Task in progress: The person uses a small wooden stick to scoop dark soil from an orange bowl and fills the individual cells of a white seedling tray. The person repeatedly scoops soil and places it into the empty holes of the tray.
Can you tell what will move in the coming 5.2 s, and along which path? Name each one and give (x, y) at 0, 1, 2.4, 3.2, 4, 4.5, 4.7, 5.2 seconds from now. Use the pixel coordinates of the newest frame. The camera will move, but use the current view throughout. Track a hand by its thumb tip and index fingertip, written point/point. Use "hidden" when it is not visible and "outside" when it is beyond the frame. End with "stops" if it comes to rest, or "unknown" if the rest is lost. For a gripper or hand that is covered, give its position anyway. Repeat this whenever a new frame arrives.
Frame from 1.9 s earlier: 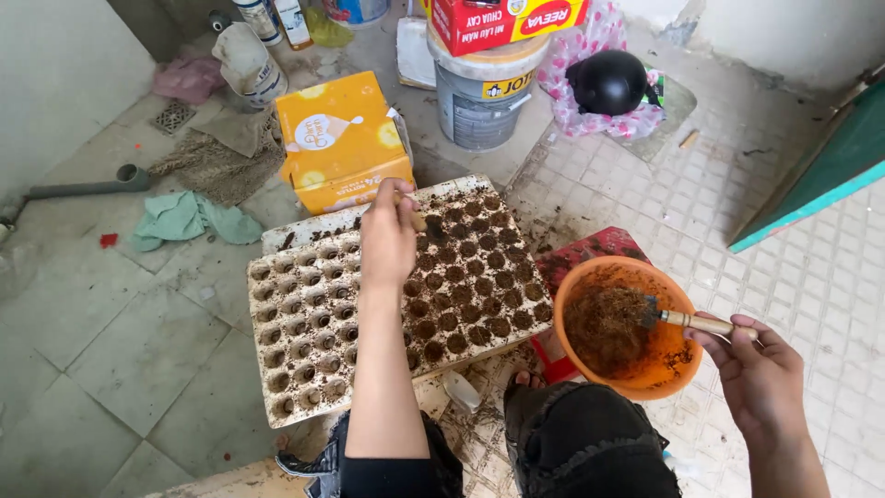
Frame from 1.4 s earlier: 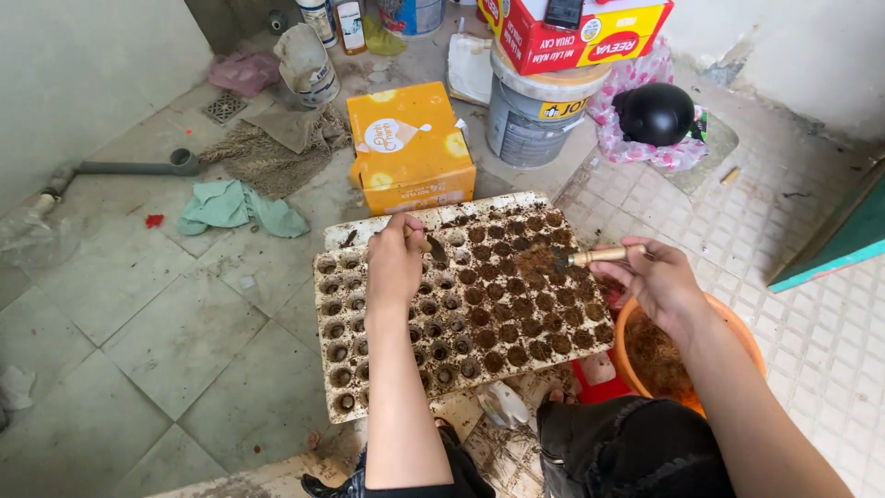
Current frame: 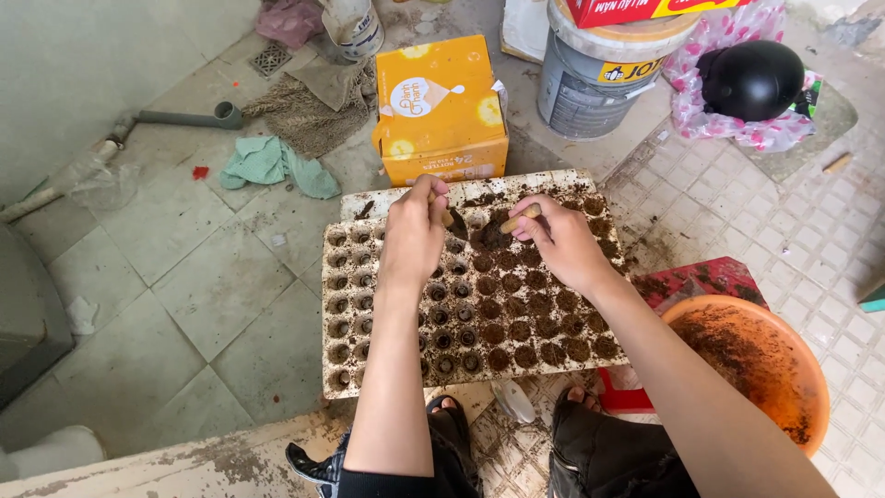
small wide-blade trowel with wooden handle: (507, 227) (517, 226) (500, 231) (499, 233) (738, 391) (726, 412) (738, 415) (774, 422)
small narrow-blade trowel with wooden handle: (447, 217) (453, 227) (457, 232) (467, 230) hidden hidden hidden (672, 317)
left hand: (438, 207)/(450, 200) (449, 221)/(460, 216) (445, 234)/(460, 219) (456, 212)/(467, 207) (713, 348)/(721, 352) (706, 366)/(709, 365) (705, 373)/(709, 372) (664, 318)/(690, 318)
right hand: (521, 220)/(515, 215) (529, 202)/(529, 216) (513, 224)/(506, 218) (511, 231)/(502, 225) (748, 410)/(741, 402) (764, 423)/(752, 414) (791, 430)/(779, 419) (835, 447)/(829, 445)

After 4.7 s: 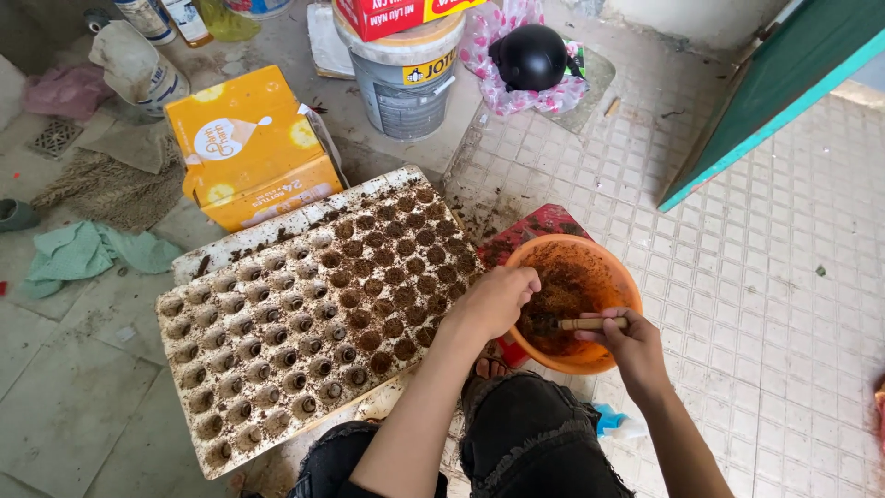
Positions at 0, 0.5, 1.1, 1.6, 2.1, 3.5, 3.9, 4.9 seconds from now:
small wide-blade trowel with wooden handle: (573, 324) (600, 319) (412, 220) (346, 217) (329, 233) (326, 240) (332, 237) (334, 235)
small narrow-blade trowel with wooden handle: hidden (482, 264) (235, 266) (256, 259) (276, 249) (277, 252) (287, 253) (276, 249)
left hand: (529, 300)/(534, 298) (476, 267)/(495, 260) (216, 255)/(222, 241) (238, 250)/(249, 237) (261, 240)/(272, 230) (267, 245)/(280, 234) (278, 249)/(292, 241) (259, 240)/(269, 235)
right hand: (607, 319)/(598, 314) (640, 319)/(635, 319) (447, 204)/(442, 202) (358, 198)/(357, 193) (338, 221)/(330, 220) (329, 232)/(325, 229) (336, 225)/(331, 223) (342, 228)/(334, 226)

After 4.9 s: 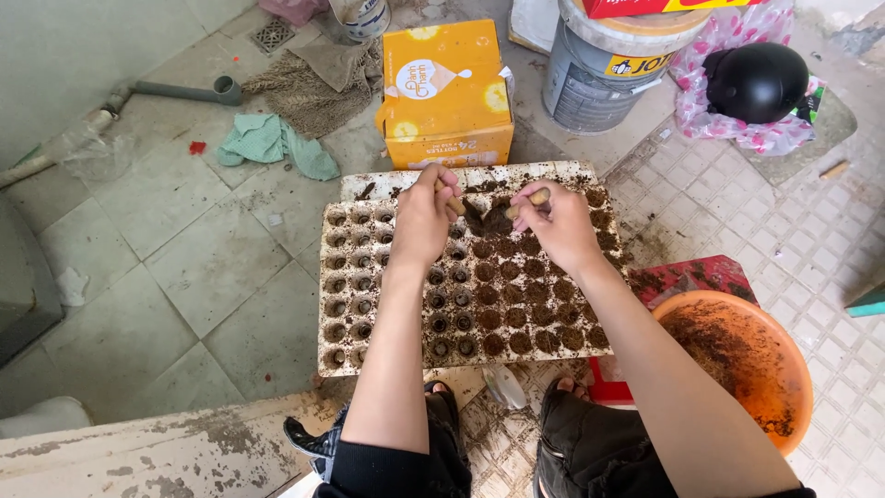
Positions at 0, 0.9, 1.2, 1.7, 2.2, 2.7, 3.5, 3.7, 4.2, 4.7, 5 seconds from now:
small narrow-blade trowel with wooden handle: (459, 206) (457, 209) (460, 208) (462, 211) (461, 213) (459, 214) (459, 214) (458, 214) (451, 203) (439, 210) (442, 211)
left hand: (448, 191)/(459, 191) (449, 204)/(461, 207) (452, 196)/(467, 197) (453, 208)/(466, 207) (450, 208)/(464, 208) (447, 210)/(461, 208) (448, 210)/(460, 210) (449, 211)/(461, 210) (443, 192)/(456, 194) (433, 192)/(446, 192) (438, 196)/(448, 198)

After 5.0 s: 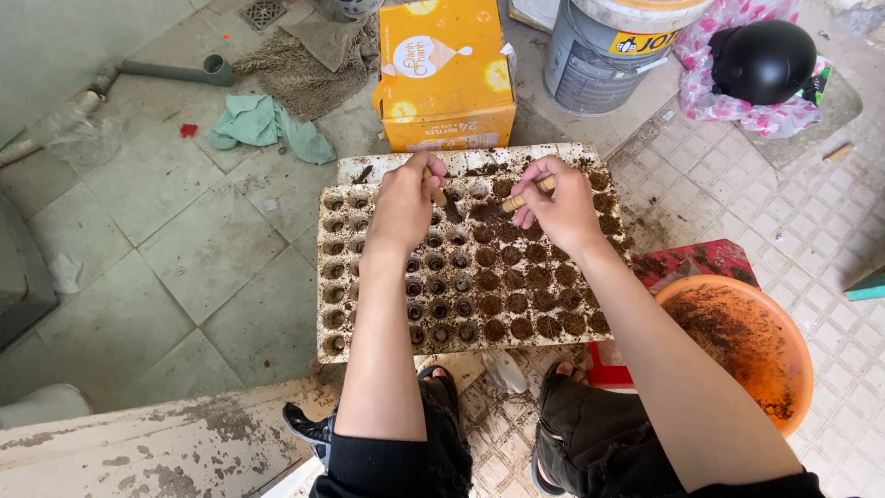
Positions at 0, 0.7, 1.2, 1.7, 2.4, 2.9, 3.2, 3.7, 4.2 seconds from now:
small narrow-blade trowel with wooden handle: (441, 198) (441, 196) (462, 198) (459, 194) (462, 199) (461, 198) (468, 195) (467, 186) (464, 196)
left hand: (437, 182)/(448, 184) (438, 182)/(449, 185) (459, 185)/(472, 190) (453, 190)/(469, 189) (453, 197)/(468, 197) (450, 194)/(465, 196) (462, 186)/(479, 193) (459, 179)/(473, 179) (459, 192)/(473, 194)
right hand: (526, 192)/(523, 185) (530, 183)/(521, 179) (539, 167)/(540, 157) (531, 177)/(522, 176) (535, 177)/(524, 175) (537, 178)/(527, 172) (537, 176)/(526, 171) (532, 176)/(520, 176) (525, 186)/(514, 186)

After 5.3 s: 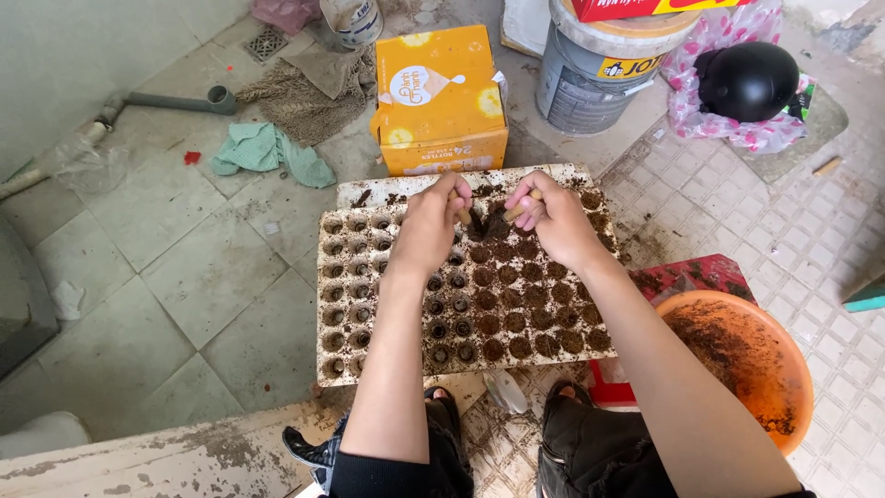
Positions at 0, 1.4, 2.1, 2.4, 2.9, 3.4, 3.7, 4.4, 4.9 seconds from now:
small wide-blade trowel with wooden handle: (513, 213) (503, 212) (501, 219) (503, 214) (500, 218) (504, 218) (504, 216) (510, 218) (521, 195)
right hand: (524, 201)/(515, 203) (515, 198)/(506, 204) (515, 207)/(506, 215) (514, 204)/(503, 210) (510, 207)/(502, 213) (518, 209)/(507, 214) (514, 205)/(505, 210) (524, 206)/(513, 212) (535, 178)/(532, 182)

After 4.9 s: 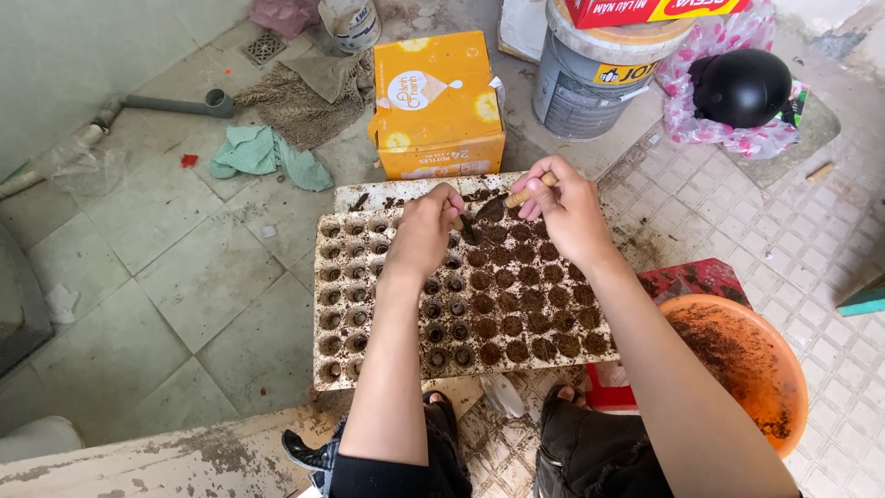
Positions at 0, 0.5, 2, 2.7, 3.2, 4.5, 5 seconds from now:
small wide-blade trowel with wooden handle: (516, 199) (513, 220) (516, 210) (506, 206) (497, 204) (489, 218) (501, 207)
small narrow-blade trowel with wooden handle: (459, 223) (461, 222) (460, 213) (460, 208) (451, 196) (451, 204) (461, 212)
left hand: (449, 216)/(462, 217) (455, 216)/(465, 218) (454, 209)/(465, 210) (456, 199)/(469, 194) (443, 196)/(457, 190) (446, 204)/(459, 201) (455, 216)/(467, 210)
right hand: (530, 182)/(527, 186) (515, 196)/(520, 200) (528, 187)/(525, 196) (519, 195)/(512, 199) (517, 211)/(504, 217) (510, 223)/(495, 232) (516, 200)/(509, 198)

